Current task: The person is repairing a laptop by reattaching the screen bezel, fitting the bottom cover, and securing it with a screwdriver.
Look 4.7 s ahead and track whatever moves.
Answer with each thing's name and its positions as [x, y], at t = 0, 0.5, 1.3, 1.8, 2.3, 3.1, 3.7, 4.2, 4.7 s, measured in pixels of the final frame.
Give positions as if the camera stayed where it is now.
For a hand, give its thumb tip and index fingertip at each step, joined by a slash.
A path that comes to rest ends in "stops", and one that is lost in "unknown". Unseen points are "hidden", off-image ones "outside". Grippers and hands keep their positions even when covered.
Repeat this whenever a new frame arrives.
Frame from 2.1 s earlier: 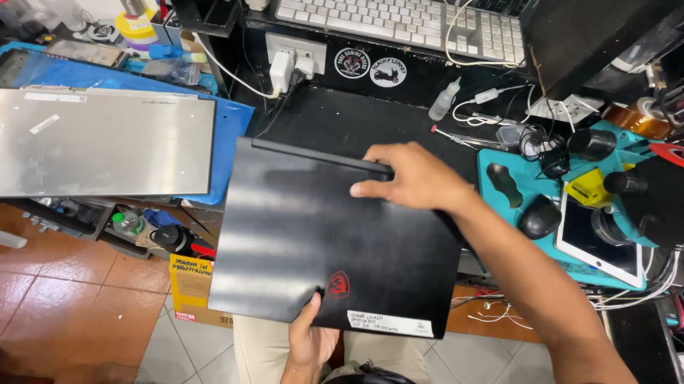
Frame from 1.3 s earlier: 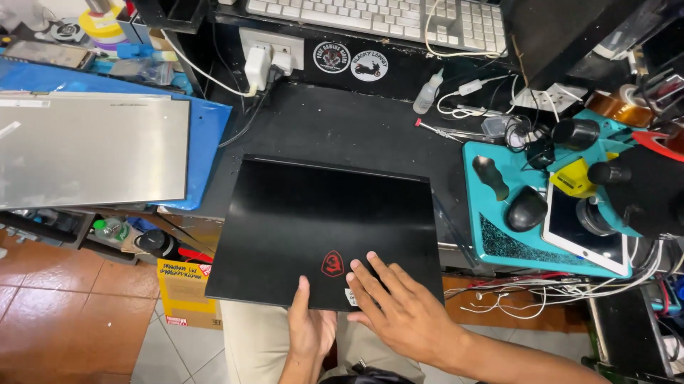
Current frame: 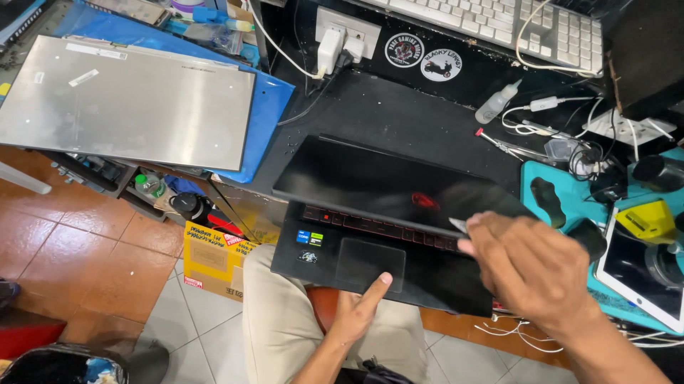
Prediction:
black MSI laptop: [387, 226] [386, 220] [293, 311] [309, 335] [299, 335] [286, 333] [276, 329] [275, 329] [282, 326]
left hand: [387, 276]/[385, 258] [370, 270]/[365, 244] [245, 352]/[239, 330] [278, 366]/[282, 349] [264, 362]/[278, 328] [247, 359]/[267, 310] [240, 353]/[254, 331] [229, 354]/[246, 330] [229, 349]/[241, 330]
right hand: [462, 236]/[471, 228] [405, 302]/[412, 290] [367, 234]/[350, 229] [400, 307]/[393, 289] [385, 316]/[377, 300] [367, 335]/[362, 316] [363, 338]/[362, 324] [380, 351]/[382, 341] [385, 355]/[381, 331]

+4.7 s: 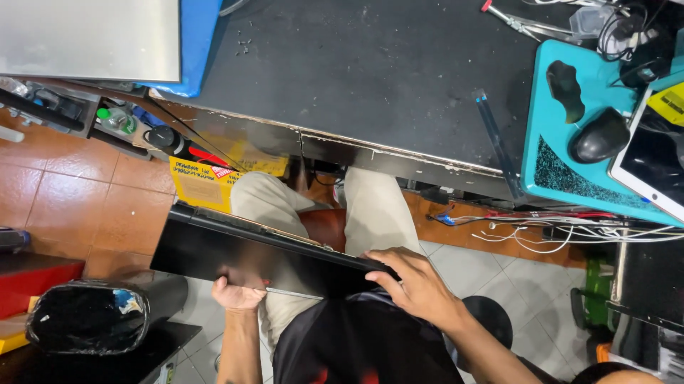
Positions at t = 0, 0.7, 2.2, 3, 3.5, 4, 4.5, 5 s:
black MSI laptop: [267, 256] [267, 245] [408, 141] [395, 118] [390, 115] [392, 104] [392, 94] [396, 97]
left hand: [224, 279]/[232, 261] [216, 274]/[230, 254] [308, 215]/[348, 163] [339, 191]/[348, 165] [343, 190]/[355, 169] [349, 184]/[351, 167] [324, 230]/[312, 237] [370, 75]/[370, 46]
right hand: [370, 277]/[366, 255] [385, 261]/[383, 246] [422, 244]/[436, 210] outside unknown

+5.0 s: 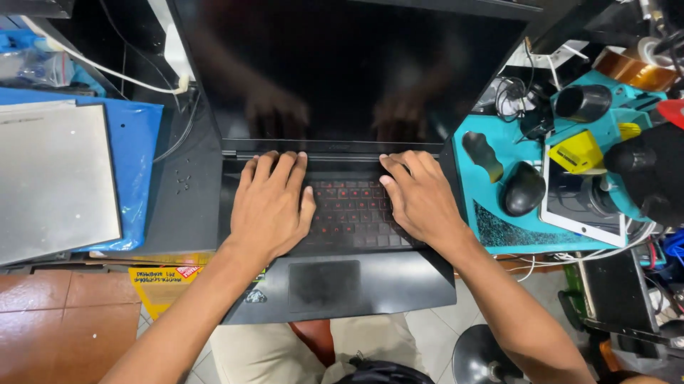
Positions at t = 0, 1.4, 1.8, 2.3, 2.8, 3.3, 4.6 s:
black MSI laptop: [338, 197] [338, 200] [336, 200] [335, 199] [323, 205] stops
left hand: [308, 189]/[303, 161] [242, 227]/[226, 193] [237, 319]/[240, 298] [259, 308]/[255, 279] [311, 308]/[297, 275] [411, 305]/[406, 269] [369, 308]/[369, 292]
right hand: [385, 177]/[381, 161] [446, 231]/[449, 200] [454, 287]/[452, 261] [453, 279]/[436, 280] [444, 282]/[437, 286] [445, 291]/[442, 292] [445, 290]/[434, 285]

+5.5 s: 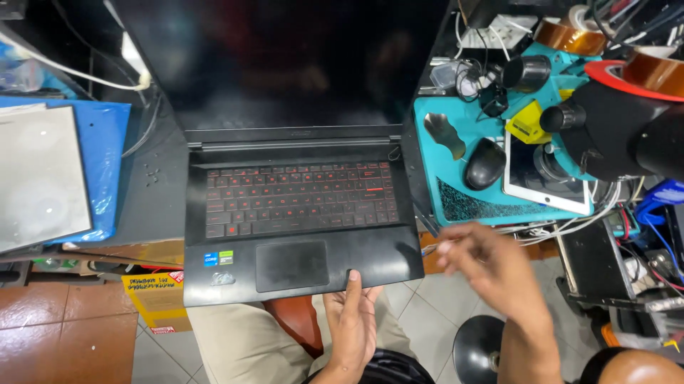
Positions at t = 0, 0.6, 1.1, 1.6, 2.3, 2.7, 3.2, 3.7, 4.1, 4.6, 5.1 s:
black MSI laptop: [299, 190] [299, 186] [302, 213] [304, 213] [346, 204] [294, 208] [309, 187] [312, 182] stops
left hand: [353, 273]/[350, 250] [352, 273]/[344, 261] [345, 303]/[339, 260] [344, 263]/[336, 244] [243, 343]/[253, 263] [284, 267]/[300, 231] [285, 234]/[302, 206] [277, 268]/[222, 245] [248, 292]/[235, 288] [235, 291]/[233, 292] [252, 282]/[252, 284]
right hand: [439, 247]/[440, 243] outside [324, 300]/[316, 273] [344, 244]/[326, 217] [397, 310]/[312, 238] [367, 221]/[323, 204] [389, 250]/[380, 252] [412, 280]/[400, 275] [288, 267]/[290, 255] [290, 242]/[282, 245] [290, 241]/[289, 241]

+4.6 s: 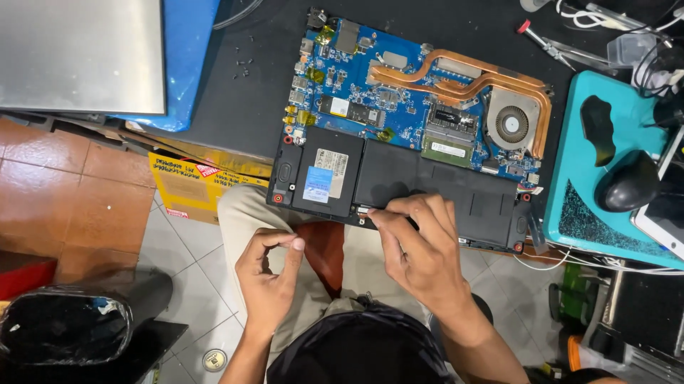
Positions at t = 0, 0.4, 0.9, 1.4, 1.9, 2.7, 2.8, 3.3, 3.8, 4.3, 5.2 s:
black MSI laptop: [411, 139] [411, 139] [411, 139] [411, 139] [410, 141] [407, 133] [405, 134] [403, 139] [403, 139] [403, 139] [399, 149]
left hand: [299, 241]/[295, 240] [315, 234]/[313, 235] [345, 232]/[342, 238] [337, 220]/[345, 227] [338, 211]/[351, 239] [368, 214]/[335, 252] [366, 217]/[339, 257] [385, 259]/[381, 252] [387, 258]/[383, 250] [388, 258]/[385, 251] [376, 224]/[361, 260]
right hand: [381, 212]/[375, 216] [381, 211]/[384, 213] [384, 205]/[383, 212] [377, 206]/[377, 212] [367, 215]/[372, 216] [442, 241]/[447, 237] [456, 237]/[459, 233] [541, 196]/[540, 182] [533, 176]/[526, 168] [532, 176]/[528, 171] [514, 242]/[546, 223]

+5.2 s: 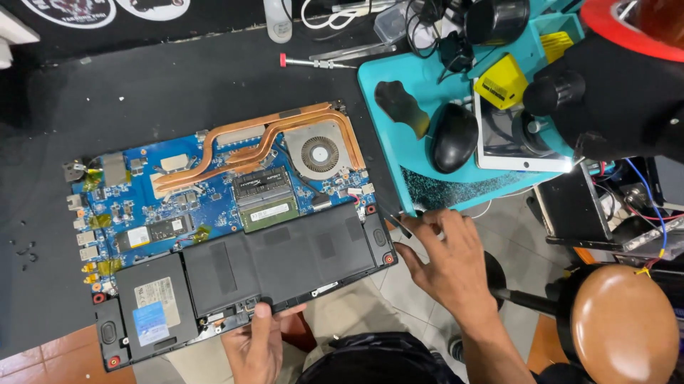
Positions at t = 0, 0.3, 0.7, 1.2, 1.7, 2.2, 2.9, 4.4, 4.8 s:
black MSI laptop: [230, 235] [230, 236] [230, 230] [231, 231] [247, 222] stops
thin dark plastic strip: [393, 221] [417, 218] [464, 165] [393, 166] [402, 158] stops
left hand: [261, 304]/[265, 346] [252, 313]/[241, 358] [258, 300]/[267, 340] [272, 299]/[308, 308] [75, 380]/[87, 377] outside outside outside outside
right hand: [396, 245]/[406, 217] [449, 239]/[455, 244] [483, 223]/[479, 230] [400, 204]/[402, 191] [425, 162]/[428, 170] [395, 196]/[403, 193] [391, 202]/[401, 195] [389, 196]/[392, 192] [383, 207]/[388, 201]

